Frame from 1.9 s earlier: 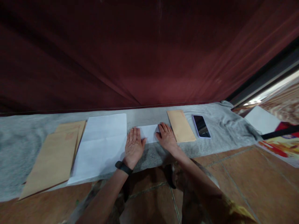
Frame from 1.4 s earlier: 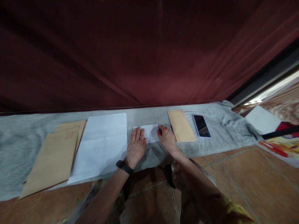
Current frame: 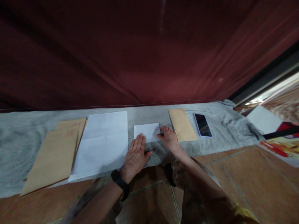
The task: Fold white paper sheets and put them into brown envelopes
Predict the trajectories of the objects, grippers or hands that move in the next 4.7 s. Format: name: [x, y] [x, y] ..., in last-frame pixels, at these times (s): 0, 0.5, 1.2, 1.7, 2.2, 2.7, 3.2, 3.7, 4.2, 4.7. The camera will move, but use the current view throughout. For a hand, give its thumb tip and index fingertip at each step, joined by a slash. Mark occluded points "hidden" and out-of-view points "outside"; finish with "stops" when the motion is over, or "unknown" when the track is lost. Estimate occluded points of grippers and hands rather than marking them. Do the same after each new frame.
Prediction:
folded white paper: [147, 133] [148, 133] [147, 133] [147, 133] [147, 133] [147, 134] [147, 133] [148, 133] [152, 122] [149, 126]
left hand: [150, 151]/[145, 137] [147, 151]/[140, 137] [156, 157]/[155, 142] unknown
right hand: [159, 135]/[161, 131] [163, 134]/[163, 130] [155, 139]/[150, 133] [155, 134]/[152, 128] [155, 131]/[154, 124] [150, 137]/[148, 130] [155, 135]/[158, 126] [160, 131]/[160, 130] [163, 125]/[161, 125] [146, 142]/[142, 137]

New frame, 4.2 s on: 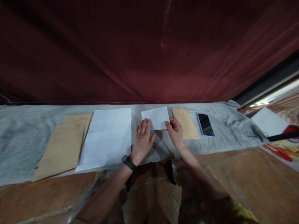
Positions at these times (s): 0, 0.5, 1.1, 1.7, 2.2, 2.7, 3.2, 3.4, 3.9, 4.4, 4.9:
folded white paper: [156, 119] [153, 123] [151, 128] [153, 130] stops
left hand: [154, 134]/[150, 120] [146, 122]/[152, 123] [147, 128]/[146, 123] [143, 130]/[144, 120] [143, 129]/[144, 120] [147, 134]/[150, 126] [152, 149]/[150, 136] [151, 149]/[153, 137] [153, 149]/[151, 138] stops
right hand: [167, 123]/[165, 122] [150, 138]/[145, 133] [163, 126]/[164, 120] [165, 128]/[164, 121] [165, 129]/[164, 121] [164, 129]/[165, 121] [152, 135]/[149, 130] [148, 142]/[146, 134] [153, 147]/[151, 137] [154, 145]/[151, 137] [157, 144]/[155, 135]

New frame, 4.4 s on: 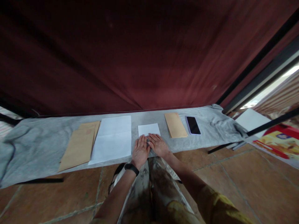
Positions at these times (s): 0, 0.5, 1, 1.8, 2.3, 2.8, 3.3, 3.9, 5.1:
left hand: [148, 147]/[147, 138] [149, 147]/[146, 138] [148, 146]/[143, 138] [148, 135]/[145, 129] [147, 134]/[141, 129] [146, 136]/[141, 129] [146, 135]/[141, 129] [144, 139]/[144, 131] [154, 147]/[151, 140]
right hand: [149, 143]/[147, 137] [152, 142]/[151, 136] [159, 142]/[158, 135] [152, 133]/[151, 128] [157, 132]/[158, 126] [147, 134]/[146, 130] [152, 133]/[151, 127] [156, 133]/[156, 126] [143, 138]/[139, 136]

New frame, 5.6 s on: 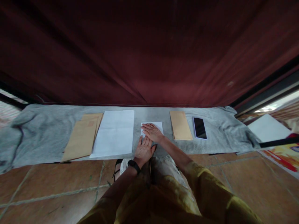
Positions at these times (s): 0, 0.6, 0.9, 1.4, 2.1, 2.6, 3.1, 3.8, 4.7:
right hand: [143, 132]/[141, 129] [146, 128]/[144, 124] [149, 138]/[146, 133] [155, 139]/[154, 132] [159, 141]/[159, 132] [159, 141]/[159, 132] [159, 141]/[159, 132] [159, 141]/[159, 133] [159, 144]/[158, 136]

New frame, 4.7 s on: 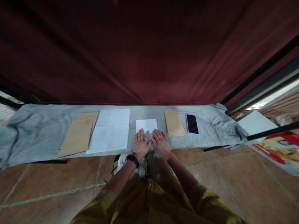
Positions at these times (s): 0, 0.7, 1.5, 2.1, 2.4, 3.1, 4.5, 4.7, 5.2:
left hand: [150, 141]/[148, 132] [144, 138]/[141, 130] [145, 128]/[140, 122] [143, 131]/[138, 124] [142, 136]/[138, 128] [142, 140]/[137, 133] [113, 141]/[108, 133] [93, 143]/[84, 137] [77, 147]/[55, 149]
right hand: [153, 140]/[153, 132] [155, 137]/[156, 131] [151, 129]/[152, 123] unknown

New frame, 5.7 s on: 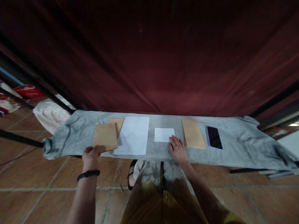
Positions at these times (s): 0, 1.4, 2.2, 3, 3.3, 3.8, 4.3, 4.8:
right hand: [171, 145]/[170, 138] [171, 145]/[170, 138] [170, 145]/[169, 140] [170, 147]/[168, 141] [167, 149]/[164, 143] [163, 144]/[160, 139] [157, 137]/[155, 134] [163, 140]/[161, 134]

